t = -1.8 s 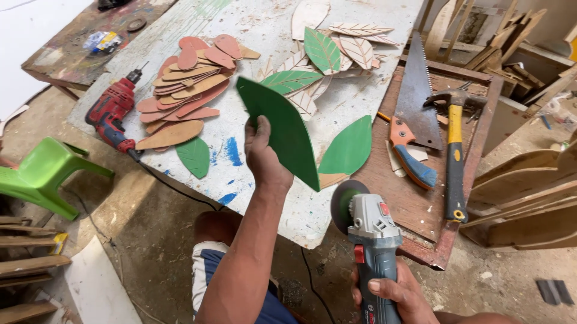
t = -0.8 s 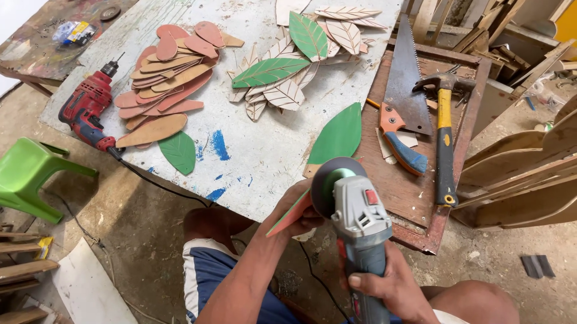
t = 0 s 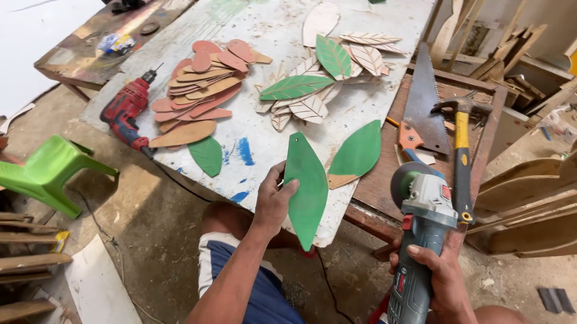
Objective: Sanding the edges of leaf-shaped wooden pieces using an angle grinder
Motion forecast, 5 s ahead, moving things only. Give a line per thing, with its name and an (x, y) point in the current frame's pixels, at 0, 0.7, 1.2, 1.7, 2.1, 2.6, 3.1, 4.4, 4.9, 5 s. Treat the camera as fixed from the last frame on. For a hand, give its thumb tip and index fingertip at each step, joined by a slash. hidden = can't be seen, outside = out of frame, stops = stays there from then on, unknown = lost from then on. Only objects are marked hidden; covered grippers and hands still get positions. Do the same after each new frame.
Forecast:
grey and blue angle grinder: (424, 232) (369, 239) (405, 259) (440, 278) (427, 272) (384, 220) (330, 174) (310, 159) (311, 167) (313, 170)
narrow green wooden leaf: (306, 189) (300, 187) (268, 182) (285, 167) (281, 167) (284, 186) stops
left hand: (295, 180)/(295, 162) (269, 200)/(289, 184) (261, 178)/(257, 171) (291, 178)/(284, 138) (270, 154)/(272, 154) (261, 172)/(256, 165) (286, 201)/(281, 180) (288, 209)/(280, 178) stops
right hand: (410, 248)/(421, 222) (366, 270)/(348, 253) (398, 279)/(383, 272) (427, 304)/(404, 297) (412, 299)/(393, 291) (366, 242)/(376, 227) (314, 180)/(322, 165) (290, 163)/(302, 155) (292, 172)/(303, 165) (293, 173)/(304, 168)

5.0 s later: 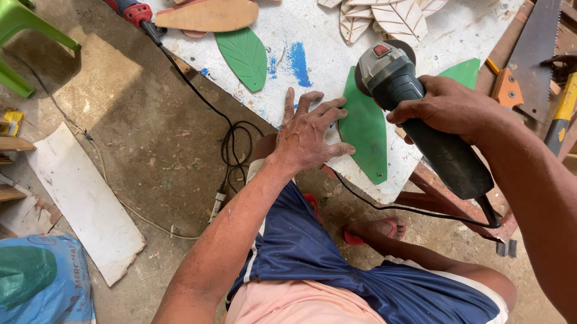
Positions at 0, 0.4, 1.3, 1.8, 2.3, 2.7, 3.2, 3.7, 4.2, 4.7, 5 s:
grey and blue angle grinder: (418, 117) (421, 136) (433, 184) (446, 204) (462, 253) (508, 243) (436, 139) (428, 131) (430, 129) (428, 112) (431, 149)
left hand: (353, 153)/(345, 115) (353, 154)/(342, 118) (354, 154)/(343, 101) (352, 153)/(344, 100) (349, 151)/(346, 99) (395, 156)/(345, 107) (369, 171)/(354, 119) (369, 172)/(354, 121) (364, 173)/(354, 121) (359, 175)/(356, 116) (362, 183)/(356, 133)
right hand: (391, 116)/(398, 109) (395, 136)/(402, 126) (404, 191)/(409, 176) (419, 217)/(426, 192) (450, 283)/(448, 247) (489, 270)/(480, 243) (419, 151)/(420, 135) (411, 141)/(413, 127) (409, 136)/(415, 122) (404, 122)/(414, 107) (410, 159)/(413, 144)

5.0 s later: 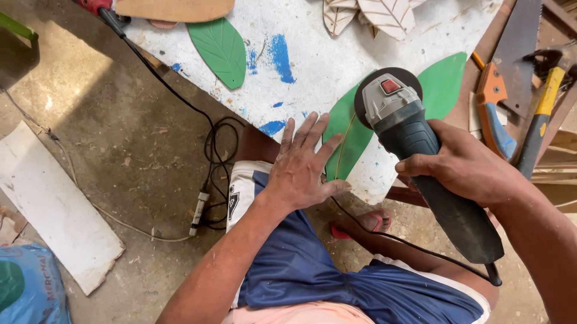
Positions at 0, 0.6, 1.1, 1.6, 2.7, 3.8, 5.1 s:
grey and blue angle grinder: (420, 155) (414, 155) (409, 122) (417, 163) (407, 136) (408, 179) (405, 197)
narrow green wooden leaf: (348, 126) (348, 126) (348, 126) (348, 126) (348, 126) (349, 116) (362, 110)
left hand: (349, 187)/(342, 135) (346, 186)/(341, 136) (348, 184)/(344, 135) (350, 170)/(338, 136) (343, 171)/(340, 137) (345, 166)/(337, 155) (334, 161)/(333, 160)
right hand: (399, 166)/(401, 149) (391, 167)/(401, 155) (387, 132)/(394, 108) (397, 174)/(403, 158) (383, 147)/(393, 130) (386, 191)/(390, 172) (383, 208)/(392, 193)

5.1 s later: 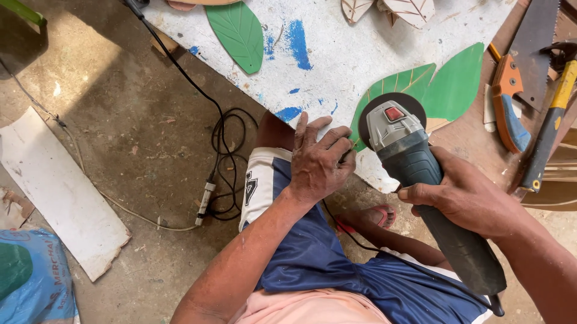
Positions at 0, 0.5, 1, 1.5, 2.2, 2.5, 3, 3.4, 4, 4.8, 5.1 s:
grey and blue angle grinder: (424, 183) (415, 163) (424, 176) (464, 199) (510, 229) (504, 208) (430, 140) (427, 141) (420, 143) (439, 164) (436, 166)
narrow green wooden leaf: (386, 90) (386, 90) (386, 90) (386, 90) (399, 111) (394, 119) (375, 111) stops
left hand: (350, 148)/(350, 147) (349, 150)/(348, 150) (351, 148)/(349, 148) (360, 149)/(354, 147) (388, 91)/(427, 75) (369, 122)/(379, 58) (362, 146)/(354, 135) stops
right hand: (402, 193)/(409, 179) (395, 175)/(404, 162) (400, 188)/(411, 173) (439, 207)/(437, 184) (492, 245)/(487, 224) (481, 224)/(473, 219) (404, 140)/(412, 132) (400, 141)/(409, 133) (394, 140)/(404, 135) (414, 165)/(418, 153) (412, 168)/(417, 155)

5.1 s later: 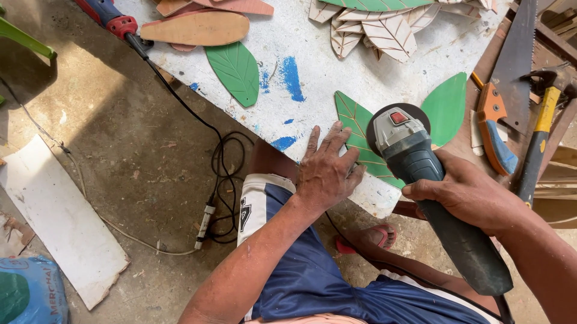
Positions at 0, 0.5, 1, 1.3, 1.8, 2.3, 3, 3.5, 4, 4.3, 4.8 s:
grey and blue angle grinder: (429, 187) (423, 172) (448, 181) (446, 204) (438, 200) (430, 171) (453, 216) (447, 208) (451, 176) (469, 222) (461, 220)
left hand: (363, 166)/(354, 157) (361, 166)/(354, 154) (363, 165)/(355, 155) (363, 164)/(355, 155) (362, 165)/(353, 157) (363, 165)/(353, 156) (364, 155)/(357, 137) (363, 155)/(356, 139) (366, 155)/(357, 139) (366, 152)/(355, 140) (366, 150)/(353, 139)
right hand: (407, 190)/(411, 177) (395, 169)/(408, 168) (423, 180)/(429, 171) (423, 206)/(420, 189) (417, 199)/(419, 189) (407, 163)/(411, 163) (430, 216)/(426, 199) (423, 203)/(426, 193) (425, 171)/(436, 173) (444, 221)/(447, 196) (434, 217)/(444, 208)

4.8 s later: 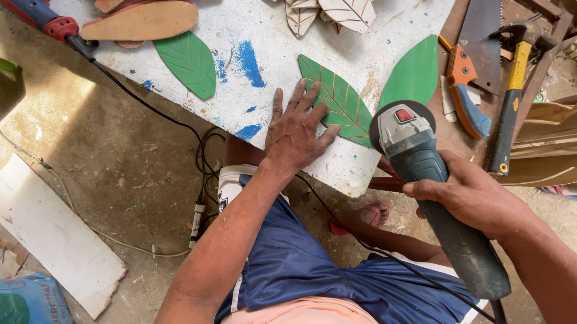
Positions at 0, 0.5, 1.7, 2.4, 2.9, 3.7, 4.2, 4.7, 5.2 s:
grey and blue angle grinder: (433, 187) (448, 157) (496, 204) (507, 223) (467, 233) (447, 237) (452, 221) (484, 201) (412, 243)
narrow green wooden leaf: (339, 102) (339, 102) outside outside stops
wide green wooden leaf with bare wood end: (411, 74) (411, 74) (411, 74) (424, 67) (385, 59) (389, 115) (360, 163) (333, 154) (371, 129)
left hand: (337, 128)/(324, 118) (313, 113)/(309, 94) outside (425, 70)/(425, 62) (374, 71)/(369, 50) (378, 118)/(376, 89) (349, 159)/(352, 124) (330, 146)/(331, 118) (354, 101)/(386, 126)
right hand: (406, 187)/(417, 178) (427, 160)/(430, 144) (475, 231)/(460, 206) (488, 248)/(474, 216) (446, 261)/(432, 229) (431, 270)/(414, 229) (442, 260)/(415, 234) (471, 227)/(468, 180) (386, 281)/(380, 243)

